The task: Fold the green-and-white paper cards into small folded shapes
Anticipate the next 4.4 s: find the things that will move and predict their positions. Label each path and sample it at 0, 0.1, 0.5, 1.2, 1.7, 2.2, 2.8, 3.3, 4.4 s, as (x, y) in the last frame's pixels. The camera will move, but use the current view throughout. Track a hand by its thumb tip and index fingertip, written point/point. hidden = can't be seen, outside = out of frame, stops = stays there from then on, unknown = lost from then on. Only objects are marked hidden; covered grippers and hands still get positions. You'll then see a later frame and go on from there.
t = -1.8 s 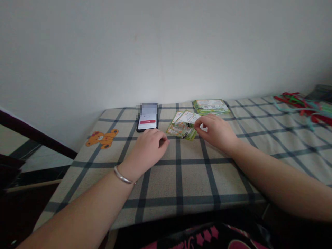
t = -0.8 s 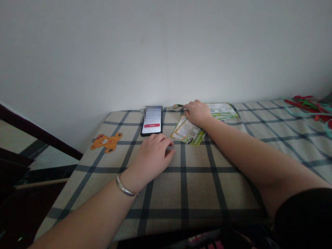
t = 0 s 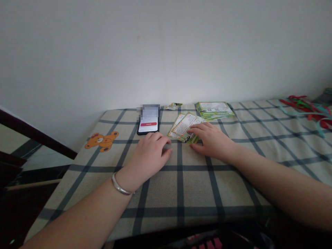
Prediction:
green-and-white paper card with orange print: (188, 128) (188, 128) (188, 128) (189, 128) (189, 130) (186, 132) (186, 133) (181, 148) (183, 151)
left hand: (170, 149)/(170, 144) (171, 150)/(173, 142) (175, 154)/(179, 142) (175, 155)/(180, 143) (175, 155)/(178, 139) (172, 152)/(174, 135) (174, 153)/(176, 139) (174, 154)/(178, 141) (179, 151)/(179, 142)
right hand: (191, 144)/(187, 132) (191, 144)/(187, 132) (195, 142)/(188, 133) (193, 139)/(189, 134) (189, 149)/(186, 137) (192, 154)/(185, 139) (194, 146)/(189, 147) (201, 156)/(193, 159) (190, 151)/(192, 149)

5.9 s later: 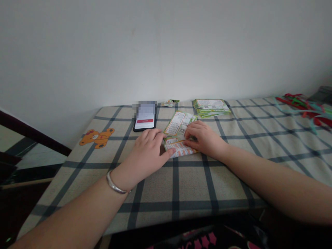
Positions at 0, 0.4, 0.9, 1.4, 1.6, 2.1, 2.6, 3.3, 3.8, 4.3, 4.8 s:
left hand: (174, 149)/(167, 138) (170, 149)/(164, 139) (171, 148)/(167, 143) (171, 147)/(169, 142) (171, 147)/(170, 139) (171, 145)/(174, 136) (167, 140)/(169, 135) (169, 140)/(171, 132) (169, 138)/(171, 134) stops
right hand: (184, 142)/(188, 141) (185, 142)/(189, 140) (185, 142)/(188, 140) (186, 140)/(189, 139) (188, 139)/(189, 139) (189, 136)/(189, 137) (186, 137)/(186, 132) (186, 137)/(188, 134) (186, 136)/(184, 130) stops

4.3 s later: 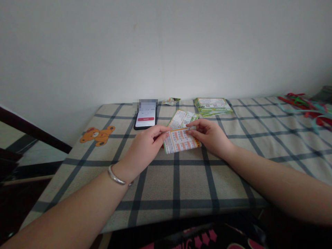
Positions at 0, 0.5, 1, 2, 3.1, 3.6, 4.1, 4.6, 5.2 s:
green-and-white paper card with orange print: (181, 140) (181, 140) (181, 140) (180, 144) (179, 145) stops
left hand: (169, 133)/(172, 131) (170, 134)/(171, 131) (168, 133)/(170, 131) (168, 139)/(169, 139) (167, 140)/(168, 139) (168, 141)/(170, 142) (168, 143)/(170, 143) (169, 146)/(169, 144) (173, 151)/(169, 144)
right hand: (186, 132)/(185, 128) (187, 131)/(186, 127) (188, 131)/(189, 126) (190, 136)/(189, 137) (188, 138)/(185, 137) (187, 138)/(183, 139) (188, 141)/(184, 140) (185, 145)/(184, 140) (181, 149)/(187, 141)

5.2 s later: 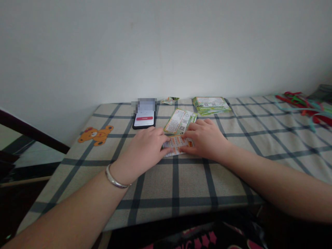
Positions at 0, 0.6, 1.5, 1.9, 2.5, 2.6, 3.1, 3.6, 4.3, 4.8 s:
left hand: (172, 150)/(168, 143) (174, 152)/(167, 142) (169, 155)/(168, 141) (166, 156)/(167, 140) (164, 156)/(166, 138) (164, 156)/(166, 138) (165, 154)/(167, 141) (173, 154)/(174, 145) (173, 150)/(171, 150) (174, 145)/(173, 147)
right hand: (180, 148)/(186, 139) (179, 150)/(187, 140) (182, 153)/(185, 133) (185, 155)/(188, 133) (190, 152)/(190, 130) (191, 152)/(190, 129) (189, 153)/(183, 139) (184, 153)/(179, 150) (183, 149)/(183, 149) (182, 144)/(181, 146)

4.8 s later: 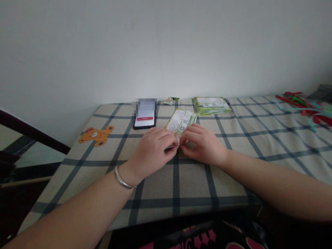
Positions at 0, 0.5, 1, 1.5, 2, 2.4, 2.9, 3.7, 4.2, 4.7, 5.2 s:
green-and-white paper card with orange print: (177, 142) (178, 142) (178, 140) (178, 136) (178, 135) (179, 141) (177, 140) (178, 134) (179, 133) (179, 138) (179, 141)
left hand: (175, 145)/(175, 148) (175, 145)/(176, 148) (172, 142)/(174, 145) (169, 138)/(172, 141) (168, 138)/(170, 140) (174, 141)/(176, 142) (171, 139)/(173, 142) (163, 135)/(164, 138) (160, 134)/(161, 136) (163, 139)/(167, 136) (165, 142)/(169, 143)
right hand: (183, 145)/(182, 146) (183, 145)/(182, 148) (186, 142)/(185, 144) (192, 137)/(190, 138) (190, 138)/(188, 136) (183, 143)/(183, 144) (183, 144)/(183, 146) (192, 137)/(193, 139) (195, 135)/(196, 136) (193, 144)/(191, 145) (193, 153)/(185, 151)

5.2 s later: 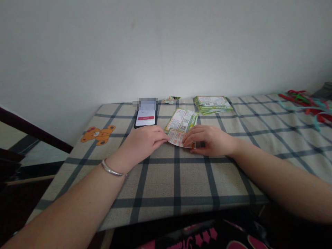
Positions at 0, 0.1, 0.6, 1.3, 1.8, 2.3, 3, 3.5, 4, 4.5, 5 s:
left hand: (164, 140)/(168, 141) (164, 139)/(168, 141) (167, 140)/(170, 139) (170, 141)/(174, 134) (173, 141)/(175, 137) (171, 138)/(176, 137) (174, 139)/(173, 139) (172, 135)/(169, 135) (171, 133)/(169, 129) (171, 133)/(170, 131) (171, 133)/(168, 132)
right hand: (193, 151)/(185, 149) (194, 151)/(183, 150) (188, 152)/(181, 153) (191, 143)/(187, 143) (186, 139)/(184, 138) (186, 136)/(185, 137) (183, 135)/(185, 133) (183, 134)/(183, 126) (183, 133)/(184, 129) (183, 132)/(184, 127) (182, 134)/(187, 131)

